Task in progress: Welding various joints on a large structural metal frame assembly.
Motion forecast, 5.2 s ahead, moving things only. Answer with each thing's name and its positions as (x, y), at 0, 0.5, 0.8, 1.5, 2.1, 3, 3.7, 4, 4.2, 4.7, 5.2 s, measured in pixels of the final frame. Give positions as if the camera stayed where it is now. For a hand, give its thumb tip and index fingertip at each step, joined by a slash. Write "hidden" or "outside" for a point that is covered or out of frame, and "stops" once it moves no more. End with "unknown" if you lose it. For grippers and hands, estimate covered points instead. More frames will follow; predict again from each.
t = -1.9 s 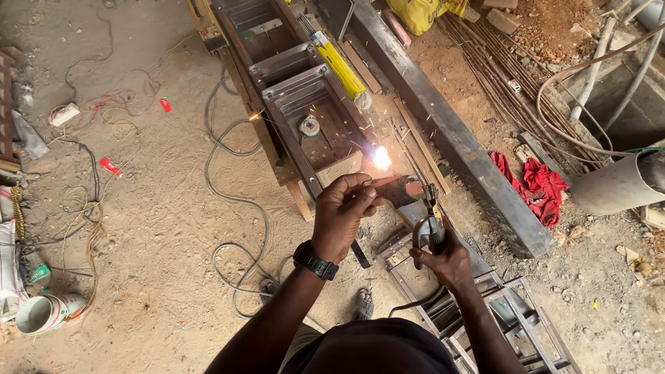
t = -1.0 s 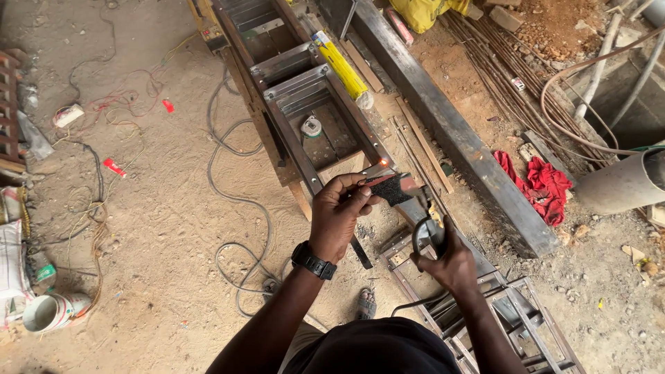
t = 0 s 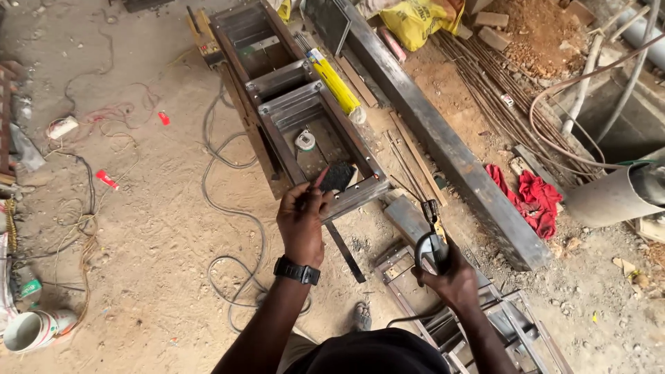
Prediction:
dark welding glass with red edge: (336, 178) (388, 198) (391, 198) (392, 199) (390, 199) (391, 200) stops
left hand: (316, 191)/(312, 186) (364, 202)/(364, 190) (367, 202)/(367, 189) (367, 200)/(366, 189) (368, 201)/(367, 189) stops
right hand: (415, 275)/(447, 235) (404, 268)/(437, 230) (402, 270)/(434, 234) (404, 271)/(438, 230) (405, 274)/(439, 236) (405, 272)/(437, 235) (403, 273)/(436, 238) (405, 273)/(427, 252) (404, 272)/(432, 241) (403, 272)/(427, 249) (404, 270)/(422, 258)

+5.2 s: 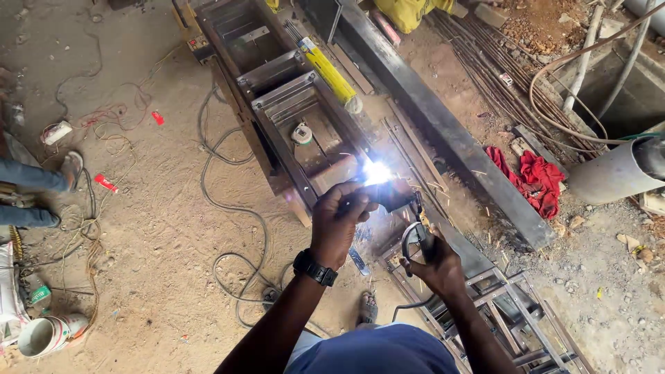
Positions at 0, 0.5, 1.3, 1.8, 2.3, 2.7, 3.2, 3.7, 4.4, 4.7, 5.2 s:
dark welding glass with red edge: (389, 194) (389, 195) (386, 195) (384, 195) (355, 169) (377, 166) (415, 207) (415, 219) (395, 171) (415, 200) (422, 229)
welding electrode holder with rod and cable: (421, 235) (420, 235) (418, 235) (415, 236) (421, 260) (391, 273) (384, 265) (381, 265) (389, 267) (384, 263) (381, 264)
left hand: (364, 197)/(363, 188) (362, 198)/(363, 188) (364, 198)/(362, 187) (361, 198)/(360, 188) (329, 176)/(328, 171) (353, 166)/(352, 162) (392, 194)/(394, 185) (396, 203)/(399, 194) (370, 169)/(369, 162) (393, 191)/(396, 181) (402, 213)/(407, 203)
right hand: (404, 262)/(421, 249) (402, 262)/(425, 235) (400, 260)/(423, 225) (398, 261)/(428, 226) (405, 270)/(416, 259) (374, 279)/(396, 272) (366, 267)/(389, 266) (364, 267)/(388, 266) (363, 269)/(398, 271) (357, 266)/(396, 268) (346, 269)/(403, 264)

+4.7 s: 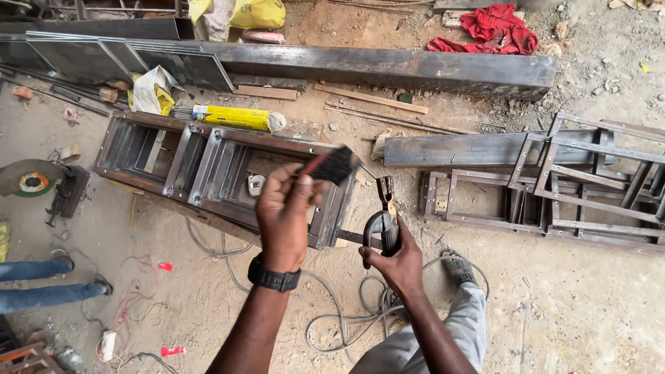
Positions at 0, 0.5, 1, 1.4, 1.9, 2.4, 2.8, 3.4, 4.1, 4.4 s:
dark welding glass with red edge: (332, 166) (362, 183) (361, 180) (360, 180) (327, 163) (342, 165) (365, 178) (306, 156) (368, 187) (366, 186)
left hand: (306, 178)/(302, 167) (332, 186)/(330, 174) (331, 185)/(329, 172) (331, 184)/(329, 172) (304, 178)/(299, 170) (316, 177)/(312, 168) (336, 184)/(333, 172) (286, 177)/(281, 171) (337, 192)/(335, 177) (336, 191)/(334, 177)

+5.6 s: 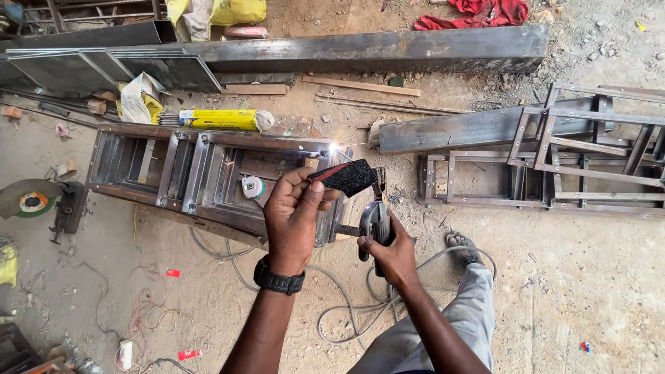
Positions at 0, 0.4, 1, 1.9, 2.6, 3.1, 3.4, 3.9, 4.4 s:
dark welding glass with red edge: (348, 178) (342, 174) (341, 174) (293, 155) (343, 175) (339, 179) (364, 207) (337, 214) (229, 327)
welding electrode holder with rod and cable: (376, 220) (377, 220) (377, 221) (377, 220) (375, 223) (372, 224) (385, 234) (392, 212) (400, 242)
left hand: (317, 185)/(314, 171) (311, 183)/(309, 171) (310, 183)/(307, 172) (273, 176)/(267, 169) (313, 183)/(309, 167) (313, 187)/(310, 173) (350, 222)/(359, 204) (327, 231)/(333, 214) (218, 351)/(214, 346)
right hand: (361, 241)/(392, 213) (362, 241)/(387, 212) (362, 242)/(387, 210) (360, 243)/(392, 210) (357, 245)/(383, 212) (357, 246)/(382, 214) (370, 239)/(376, 228) (380, 227)/(393, 202) (390, 279)/(410, 223)

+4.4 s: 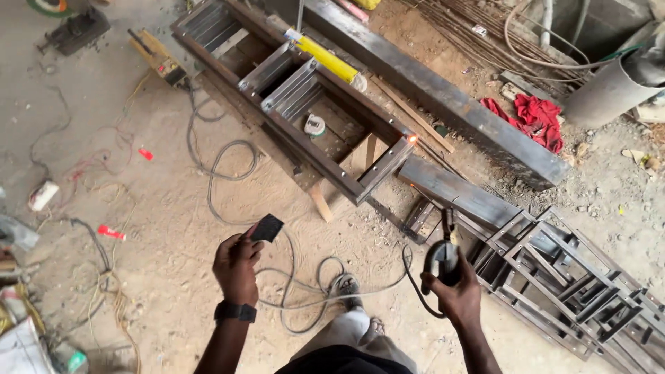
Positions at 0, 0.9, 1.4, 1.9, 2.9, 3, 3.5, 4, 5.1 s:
dark welding glass with red edge: (266, 229) (269, 223) (339, 219) (373, 228) (372, 222) stops
welding electrode holder with rod and cable: (446, 257) (398, 236) (399, 237) (401, 245) stops
left hand: (247, 241)/(244, 235) (249, 249)/(241, 240) (307, 235)/(302, 219) (345, 233)/(343, 217) stops
right hand: (424, 278)/(459, 249) (377, 268)/(412, 224) (377, 268)/(410, 225) (379, 267)/(408, 230) stops

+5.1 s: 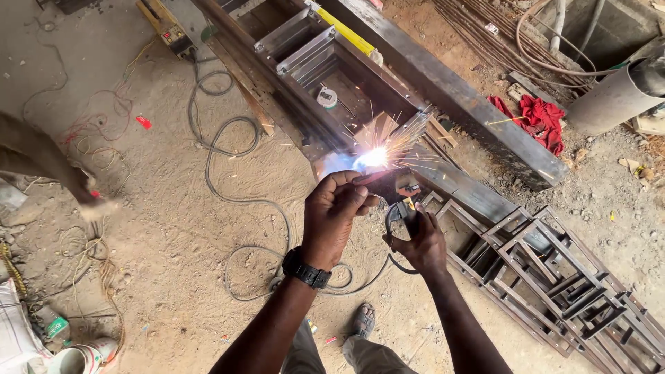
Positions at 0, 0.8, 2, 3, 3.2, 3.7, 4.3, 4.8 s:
dark welding glass with red edge: (390, 185) (388, 185) (366, 170) (417, 181) (433, 225) (425, 226) (418, 225) (419, 225)
welding electrode holder with rod and cable: (407, 216) (406, 216) (421, 233) (391, 250) (387, 252) (388, 254) (383, 256) (383, 256)
left hand: (363, 189)/(361, 177) (361, 189)/(359, 179) (342, 177)/(340, 169) (390, 176)/(391, 164) (410, 208)/(413, 198) (403, 212)/(407, 200) (397, 211)/(401, 201) (398, 211)/(400, 200)
right hand: (383, 240)/(416, 206) (384, 242)/(414, 214) (400, 247)/(430, 231) (376, 255)/(395, 248) (374, 255)/(391, 246) (378, 256)/(389, 247) (381, 257)/(378, 250) (382, 257)/(379, 248)

